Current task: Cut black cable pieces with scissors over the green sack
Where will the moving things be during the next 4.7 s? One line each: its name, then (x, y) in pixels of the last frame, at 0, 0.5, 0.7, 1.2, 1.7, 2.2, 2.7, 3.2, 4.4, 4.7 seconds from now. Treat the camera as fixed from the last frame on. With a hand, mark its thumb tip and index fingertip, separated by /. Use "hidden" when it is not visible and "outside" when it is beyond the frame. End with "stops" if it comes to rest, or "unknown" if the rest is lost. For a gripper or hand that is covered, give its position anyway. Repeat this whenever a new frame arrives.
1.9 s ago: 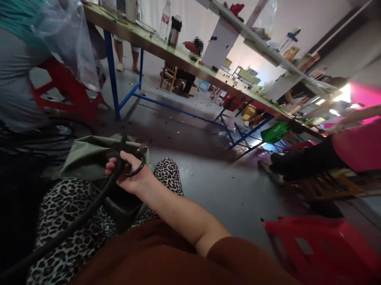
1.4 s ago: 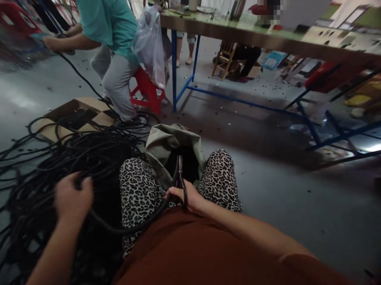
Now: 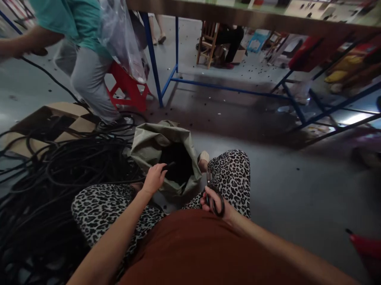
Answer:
black-handled scissors: (212, 190) (197, 181) (190, 171) (244, 209) (253, 211) (190, 180) (187, 179) (184, 178) (182, 184) (182, 185)
long black cable: (166, 166) (163, 174) (158, 171) (162, 176) (164, 178) (163, 169) (165, 179) (162, 176) (168, 178) (169, 178)
left hand: (166, 171)/(166, 165) (166, 176)/(167, 170) (161, 174)/(160, 169) (165, 177)/(165, 173) (168, 179)/(168, 174) (165, 171)/(165, 166) (168, 181)/(168, 177) (166, 177)/(166, 174) (172, 179)/(172, 174) (172, 179)/(172, 174)
right hand: (205, 186)/(204, 196) (188, 182)/(192, 188) (194, 181)/(199, 177) (239, 211)/(242, 210) (243, 211)/(246, 210) (183, 182)/(190, 187) (182, 186)/(190, 182) (179, 186)/(189, 178) (177, 188)/(184, 187) (177, 187)/(184, 187)

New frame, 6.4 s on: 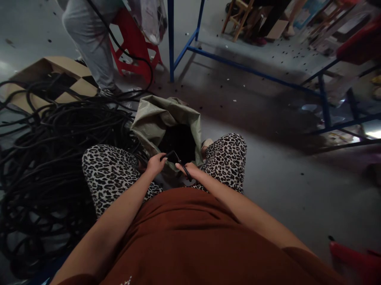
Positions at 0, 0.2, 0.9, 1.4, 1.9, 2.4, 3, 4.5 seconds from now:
right hand: (175, 166)/(182, 173) (173, 167)/(181, 174) (173, 167)/(181, 175) (175, 165)/(180, 166) (176, 166)/(180, 169) (176, 164)/(181, 167) stops

